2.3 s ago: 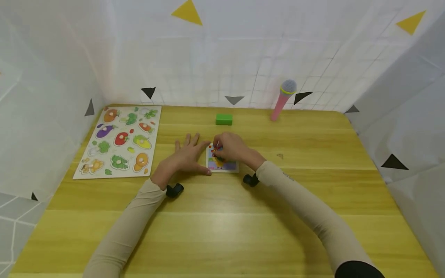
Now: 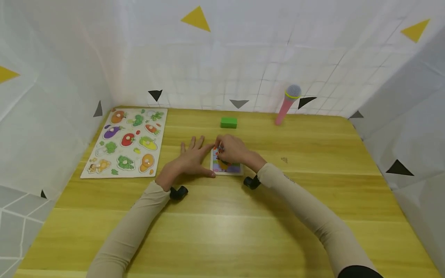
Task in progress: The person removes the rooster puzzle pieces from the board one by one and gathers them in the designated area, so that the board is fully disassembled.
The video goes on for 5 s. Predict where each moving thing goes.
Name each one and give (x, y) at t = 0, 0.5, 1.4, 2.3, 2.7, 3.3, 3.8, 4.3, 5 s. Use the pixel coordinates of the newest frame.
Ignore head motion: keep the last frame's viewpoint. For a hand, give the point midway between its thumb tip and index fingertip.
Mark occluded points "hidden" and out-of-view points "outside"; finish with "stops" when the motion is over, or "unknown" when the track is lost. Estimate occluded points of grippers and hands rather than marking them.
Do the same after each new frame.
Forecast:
rooster head puzzle piece: (219, 151) (220, 152) (221, 151) (237, 140) (246, 142) (255, 146) (255, 150) stops
right hand: (222, 152) (224, 152) (221, 152) (237, 141) (246, 143) (257, 146) stops

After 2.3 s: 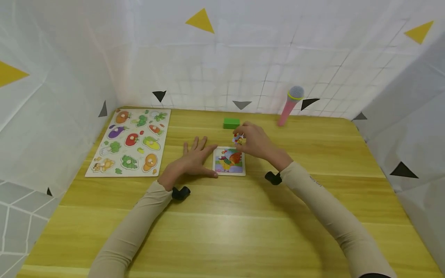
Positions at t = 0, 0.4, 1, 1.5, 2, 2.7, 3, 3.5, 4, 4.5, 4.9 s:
rooster head puzzle piece: (239, 140) (248, 143) (257, 147) stops
right hand: (239, 141) (249, 144) (259, 147) (261, 151) (261, 151) (261, 150) (257, 149) (245, 151) (235, 151) (229, 153) (229, 154)

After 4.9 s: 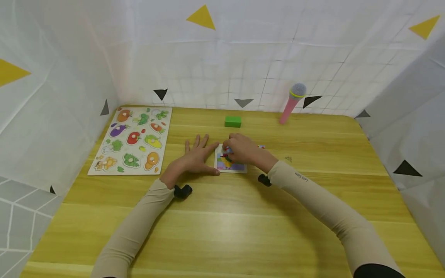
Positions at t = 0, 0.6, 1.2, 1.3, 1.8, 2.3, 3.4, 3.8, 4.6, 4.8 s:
blue puzzle piece: (229, 151) (229, 151) (228, 150) (228, 150) (231, 149) (241, 149) (266, 147) (271, 148) (276, 150) (276, 150)
right hand: (231, 153) (230, 152) (231, 152) (230, 151) (232, 149) (242, 151) (266, 149) (271, 150) (278, 151) (277, 151)

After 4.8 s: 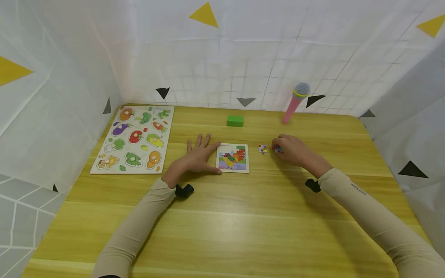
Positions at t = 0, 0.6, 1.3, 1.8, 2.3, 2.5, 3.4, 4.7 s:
right hand: (280, 151) (280, 152) (278, 144) (264, 146) (249, 151) (246, 152) (242, 152) (242, 152)

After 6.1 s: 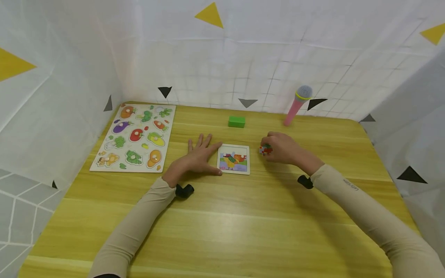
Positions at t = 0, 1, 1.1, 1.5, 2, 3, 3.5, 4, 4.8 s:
green and red puzzle piece: (267, 148) (286, 151) (288, 150) (292, 152) stops
right hand: (269, 153) (288, 154) (289, 154) (293, 155) (293, 156) (287, 153) (269, 154) (250, 156) (226, 161)

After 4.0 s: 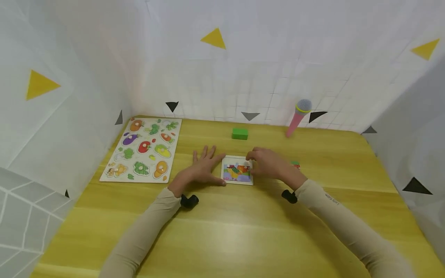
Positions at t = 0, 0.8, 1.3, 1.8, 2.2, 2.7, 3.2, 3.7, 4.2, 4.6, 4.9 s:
right hand: (252, 165) (230, 170) (231, 172) (230, 171) (230, 169) (231, 171) (229, 170) stops

